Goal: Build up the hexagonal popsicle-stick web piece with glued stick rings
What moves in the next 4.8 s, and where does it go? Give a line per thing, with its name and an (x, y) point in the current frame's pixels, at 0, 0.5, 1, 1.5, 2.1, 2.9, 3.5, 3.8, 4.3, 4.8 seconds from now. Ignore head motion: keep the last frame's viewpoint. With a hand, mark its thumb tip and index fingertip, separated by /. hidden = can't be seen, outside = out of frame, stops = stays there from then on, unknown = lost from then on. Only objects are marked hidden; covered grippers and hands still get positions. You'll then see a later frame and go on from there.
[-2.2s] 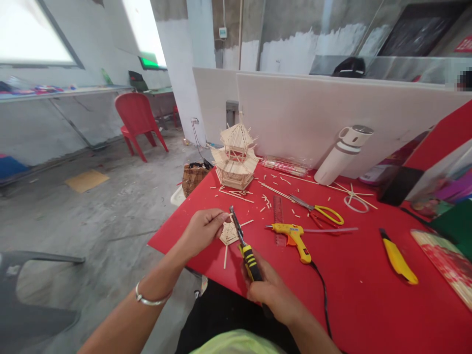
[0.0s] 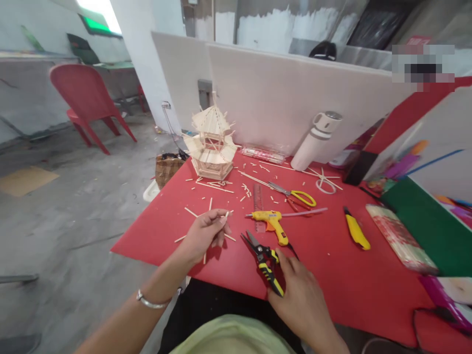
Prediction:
red and yellow handled scissors: (288, 194) (296, 197) (304, 168) (229, 240) (213, 248) (203, 249) (199, 249) (199, 252) (206, 251) (212, 248)
short wooden stick piece: (227, 214) (249, 221) (221, 216) (209, 229) (194, 227) (188, 234) (184, 235) (185, 238) (181, 234) (190, 231)
left hand: (230, 218)/(228, 218) (254, 221)/(248, 223) (225, 218)/(223, 214) (211, 225)/(212, 225) (200, 232)/(204, 236) (189, 235)/(195, 242) (186, 239)/(192, 241) (185, 241)/(191, 250) (185, 233)/(185, 232) (192, 236)/(193, 233)
right hand: (276, 287)/(276, 253) (299, 190)/(302, 185) (299, 173)/(304, 171) (224, 258)/(241, 236) (212, 262)/(230, 246) (207, 261)/(223, 257) (204, 263)/(218, 249) (204, 265)/(220, 256) (210, 262)/(222, 260) (203, 256)/(213, 252)

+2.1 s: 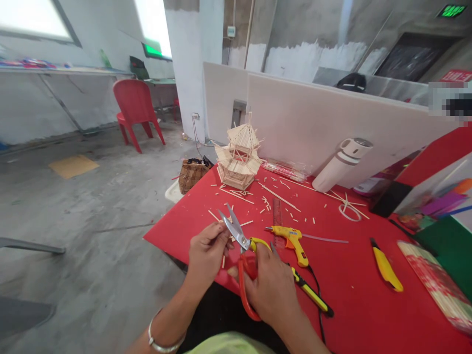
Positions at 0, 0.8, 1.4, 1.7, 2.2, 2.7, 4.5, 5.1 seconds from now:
red and yellow handled scissors: (248, 247) (235, 246) (233, 245) (233, 248) (245, 246) (253, 244) (245, 255) (245, 254)
short wooden stick piece: (226, 226) (219, 232) (215, 232) (215, 234) (213, 231) (222, 229) (230, 227) (231, 224)
left hand: (231, 231)/(233, 236) (220, 232)/(224, 240) (217, 235)/(221, 239) (215, 237)/(220, 247) (218, 229)/(216, 229) (224, 234)/(222, 231) (234, 229)/(232, 233) (235, 228)/(232, 230)
right hand: (237, 263)/(252, 251) (229, 262)/(244, 261) (227, 263)/(241, 252) (227, 264)/(241, 260) (235, 261)/(245, 263) (232, 254)/(239, 253) (230, 264)/(233, 273) unknown

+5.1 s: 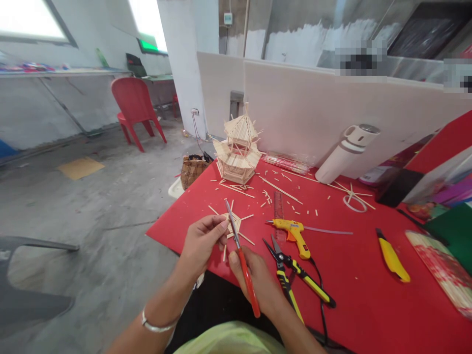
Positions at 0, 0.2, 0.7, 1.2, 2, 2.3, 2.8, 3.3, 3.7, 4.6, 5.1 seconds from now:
red and yellow handled scissors: (239, 248) (239, 248) (238, 249) (213, 260) (224, 254) (226, 251) (226, 253) (225, 252) (224, 253) (325, 260) hidden
short wooden stick piece: (228, 218) (228, 221) (228, 223) (198, 234) (209, 233) (210, 233) (209, 235) (206, 236) (208, 237) (198, 219) (219, 211)
left hand: (231, 222)/(229, 224) (231, 223)/(229, 230) (231, 227)/(229, 235) (202, 238)/(200, 246) (211, 237)/(211, 238) (213, 237)/(213, 239) (213, 240)/(213, 246) (210, 239)/(211, 242) (212, 241)/(212, 245) (199, 224)/(201, 223) (222, 216)/(219, 218)

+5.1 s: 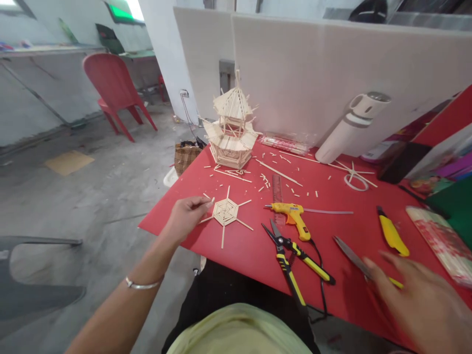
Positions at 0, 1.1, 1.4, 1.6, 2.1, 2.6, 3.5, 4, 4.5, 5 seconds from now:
yellow hot glue gun: (294, 214) (294, 214) (294, 214) (294, 214) (294, 214) (294, 214) (294, 214) (294, 214) (329, 220) (358, 213)

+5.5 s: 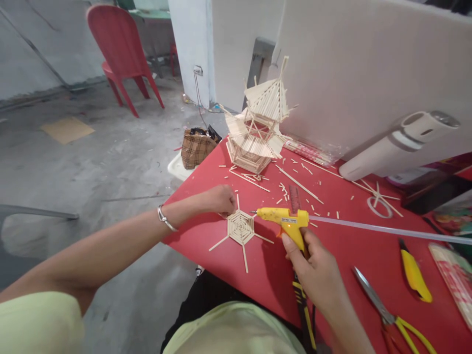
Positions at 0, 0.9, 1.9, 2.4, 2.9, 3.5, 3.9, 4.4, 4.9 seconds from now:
yellow hot glue gun: (290, 221) (281, 224) (284, 223) (284, 225) (274, 229) stops
short wooden stick piece: hidden hidden (232, 207) (226, 219) hidden hidden hidden hidden hidden
left hand: (229, 213)/(230, 217) (228, 213)/(230, 217) (223, 214)/(227, 218) (220, 226)/(222, 228) (227, 226)/(226, 227) stops
right hand: (287, 239)/(288, 231) (279, 238)/(281, 235) (281, 234)/(280, 228) (279, 237)/(278, 232) (273, 242)/(270, 240) stops

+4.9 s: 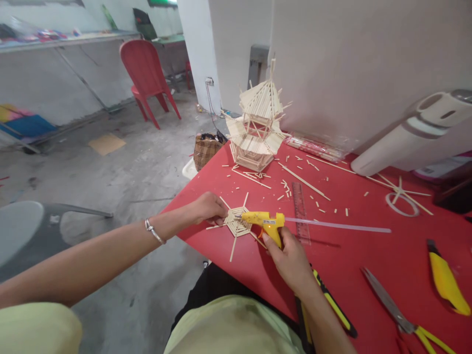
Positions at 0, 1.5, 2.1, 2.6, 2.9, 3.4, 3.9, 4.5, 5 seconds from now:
yellow hot glue gun: (270, 224) (270, 224) (270, 225) (273, 223) (275, 224) (277, 224) (278, 214) (280, 223) (278, 224)
left hand: (228, 217)/(227, 218) (228, 218)/(226, 218) (226, 217)/(227, 217) (226, 217)/(227, 217) (226, 218)/(226, 218) (224, 218)/(225, 218) (229, 206)/(232, 206) (226, 209)/(227, 211) (229, 209)/(229, 211)
right hand: (266, 234)/(269, 236) (266, 235)/(269, 235) (265, 235)/(269, 235) (267, 234)/(271, 233) (269, 235)/(271, 233) (268, 235)/(271, 231) (271, 222)/(272, 220) (272, 232)/(271, 230) (270, 234)/(269, 231)

